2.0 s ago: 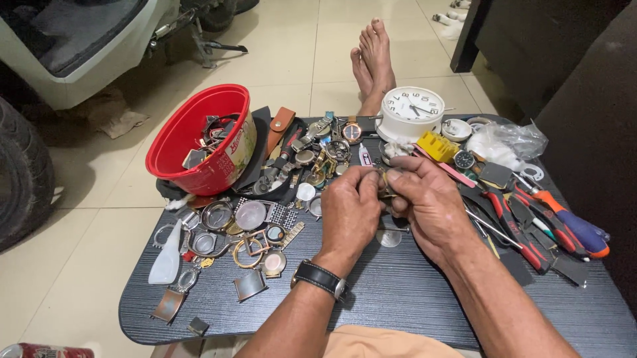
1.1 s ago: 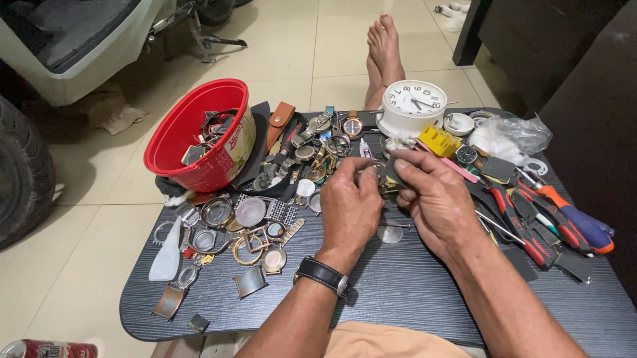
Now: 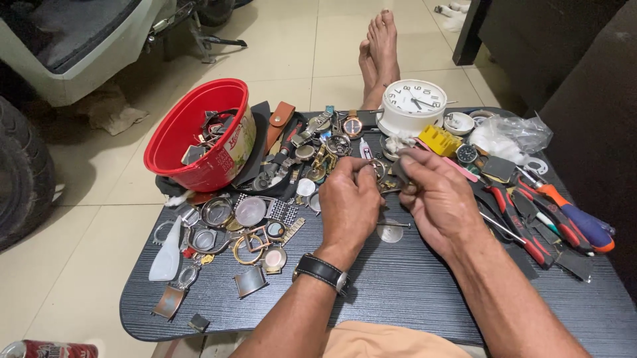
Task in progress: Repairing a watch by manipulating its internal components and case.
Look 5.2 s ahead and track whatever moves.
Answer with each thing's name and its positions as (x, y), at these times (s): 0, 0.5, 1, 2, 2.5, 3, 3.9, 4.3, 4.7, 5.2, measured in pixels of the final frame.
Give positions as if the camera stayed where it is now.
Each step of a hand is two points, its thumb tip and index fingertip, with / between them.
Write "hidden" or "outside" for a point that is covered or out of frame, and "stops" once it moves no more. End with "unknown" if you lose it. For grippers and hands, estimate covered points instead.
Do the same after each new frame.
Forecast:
small round metal watch case: (378, 172) (384, 178) (395, 185) (394, 182) (387, 179) (386, 181) (390, 180) (387, 176) (397, 185) (380, 175)
small dark sandpaper piece: (401, 171) (390, 172) (395, 169) (394, 168) (391, 173) (388, 173) (394, 169) (390, 165) (390, 166) (385, 178)
left hand: (368, 171)/(374, 168) (370, 174)/(382, 177) (380, 179)/(389, 177) (381, 180)/(387, 178) (372, 177)/(380, 172) (373, 172)/(385, 175) (380, 176)/(387, 179) (371, 172)/(382, 171) (382, 177)/(381, 156) (368, 173)/(376, 171)
right hand: (403, 159)/(401, 146) (390, 160)/(387, 148) (398, 157)/(400, 152) (398, 156)/(403, 150) (389, 162)/(399, 155) (393, 159)/(401, 154) (398, 156)/(407, 151) (393, 155)/(398, 150) (398, 161)/(393, 159) (384, 169)/(389, 158)

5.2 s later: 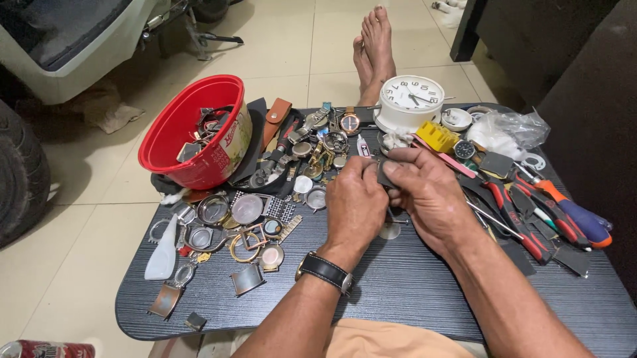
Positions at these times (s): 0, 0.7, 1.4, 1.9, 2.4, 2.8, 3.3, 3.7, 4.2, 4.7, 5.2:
small dark sandpaper piece: (386, 174) (389, 166) (393, 161) (389, 171) (395, 170) (392, 169) (399, 165) (392, 173) (391, 169) (389, 175) (395, 166)
left hand: (370, 169)/(377, 167) (372, 169)/(379, 168) (378, 172)/(387, 163) (368, 167)/(367, 158) (368, 168)/(373, 167) (368, 167)/(369, 166) (365, 167)/(370, 163) (377, 170)/(385, 156) (377, 172)/(370, 150) (374, 175)/(370, 152) (378, 172)/(385, 166)
right hand: (385, 165)/(391, 155) (391, 156)/(394, 150) (396, 151)/(399, 148) (390, 161)/(394, 153) (395, 159)/(402, 149) (392, 164)/(396, 152) (404, 157)/(406, 147) (393, 158)/(388, 153) (393, 157)/(398, 152) (389, 163)/(394, 155) (397, 155)/(402, 150)

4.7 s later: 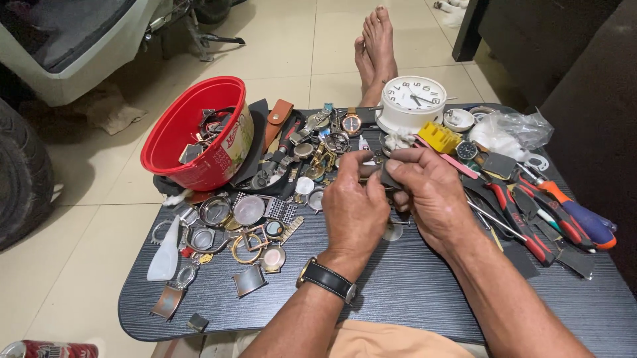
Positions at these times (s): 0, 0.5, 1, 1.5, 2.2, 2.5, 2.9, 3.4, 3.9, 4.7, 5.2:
small round metal watch case: (379, 170) (389, 177) (393, 179) (386, 183) (390, 182) (391, 181) (392, 181) (387, 175) (386, 175) (384, 168) (384, 170)
small dark sandpaper piece: (389, 176) (394, 167) (399, 168) (386, 169) (396, 172) (397, 172) (397, 172) (395, 182) (393, 184) (390, 176) (391, 178)
left hand: (374, 177)/(369, 153) (377, 173)/(385, 167) (389, 181)/(393, 176) (378, 180)/(388, 176) (381, 180)/(386, 174) (384, 182)/(391, 178) (383, 184)/(390, 179) (376, 177)/(378, 161) (373, 182)/(376, 162) (378, 186)/(377, 158) (377, 185)/(375, 157)
right hand: (388, 164)/(394, 156) (396, 156)/(402, 151) (398, 158)/(400, 151) (391, 158)/(394, 156) (403, 163)/(400, 151) (402, 166)/(398, 154) (398, 169)/(401, 157) (396, 171)/(396, 163) (394, 173)/(394, 164) (398, 171)/(395, 162) (392, 175)/(392, 166)

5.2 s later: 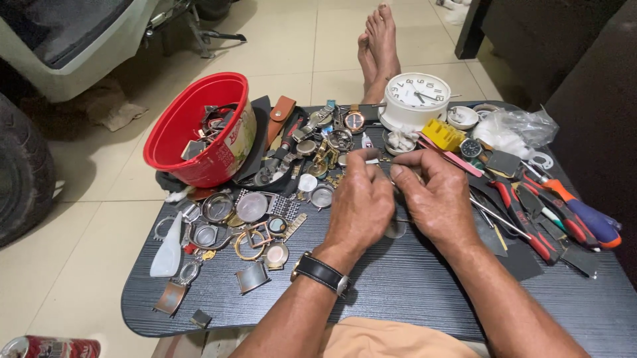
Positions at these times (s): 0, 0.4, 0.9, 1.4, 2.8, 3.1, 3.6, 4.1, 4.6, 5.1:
small round metal watch case: (385, 167) (384, 166) (386, 170) (391, 173) (398, 177) (396, 181) (392, 179) (407, 182) (393, 173) (396, 177)
small dark sandpaper piece: (392, 175) (391, 174) (393, 175) (399, 168) (409, 159) (401, 172) (401, 166) (408, 164) (401, 169) (410, 162)
left hand: (379, 182)/(376, 153) (372, 179)/(369, 151) (376, 182)/(372, 153) (379, 179)/(374, 154) (384, 175)/(392, 174) (381, 175)/(389, 174) (385, 176)/(389, 164) (389, 178)/(398, 174) (376, 170)/(387, 166) (383, 176)/(376, 155)
right hand: (394, 172)/(393, 163) (394, 174)/(393, 164) (396, 172)/(397, 163) (403, 165)/(403, 155) (402, 158)/(407, 149) (397, 160)/(402, 154) (396, 166)/(399, 154) (404, 155)/(410, 149) (395, 165)/(398, 152) (404, 160)/(407, 148)

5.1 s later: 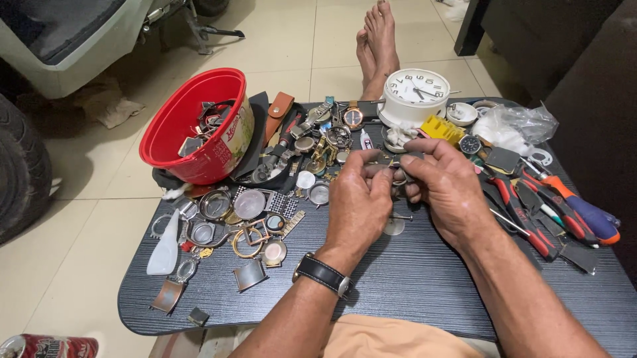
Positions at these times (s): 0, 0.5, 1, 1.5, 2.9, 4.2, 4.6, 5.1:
small dark sandpaper piece: (411, 160) (400, 165) (413, 167) (401, 173) (400, 178) (407, 169) (401, 173) (402, 177)
left hand: (384, 174)/(377, 153) (386, 177)/(378, 147) (388, 177)/(391, 166) (380, 175)/(386, 171) (380, 173)/(386, 171) (378, 172)/(389, 164) (375, 175)/(385, 166) (378, 174)/(384, 173)
right hand: (404, 158)/(408, 146) (398, 156)/(406, 148) (410, 151)/(413, 145) (392, 164)/(402, 152) (393, 163)/(405, 155) (410, 155)/(414, 148) (400, 160)/(407, 151) (397, 164)/(409, 149)

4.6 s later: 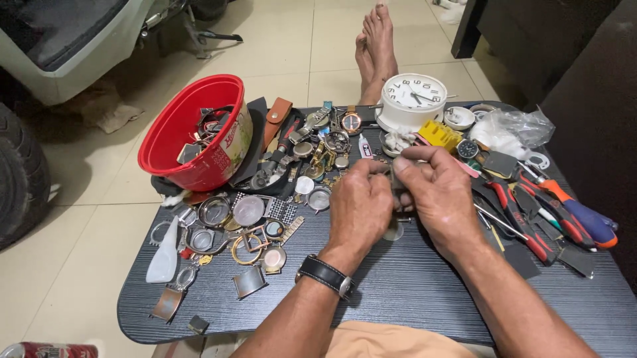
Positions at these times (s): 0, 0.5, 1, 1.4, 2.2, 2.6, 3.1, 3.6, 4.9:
small round metal watch case: (393, 180) (388, 173) (389, 174) (398, 181) (385, 174) (385, 173) (403, 180) (406, 184) (386, 174)
small dark sandpaper piece: (398, 176) (399, 180) (399, 181) (403, 177) (397, 183) (396, 182) (407, 167) (408, 166) (397, 180)
left hand: (372, 178)/(382, 169) (375, 177)/(382, 176) (380, 178)/(391, 173) (383, 180)/(390, 179) (376, 173)/(382, 171) (378, 168)/(383, 171) (385, 173)/(391, 178) (387, 176)/(395, 177) (376, 171)/(383, 165)
right hand: (398, 163)/(404, 154) (394, 167)/(406, 152) (393, 166)/(400, 154) (397, 161)/(405, 153) (394, 168)/(402, 150) (394, 167)/(400, 152) (408, 154)/(413, 148) (413, 153)/(416, 149) (394, 165)/(401, 152)

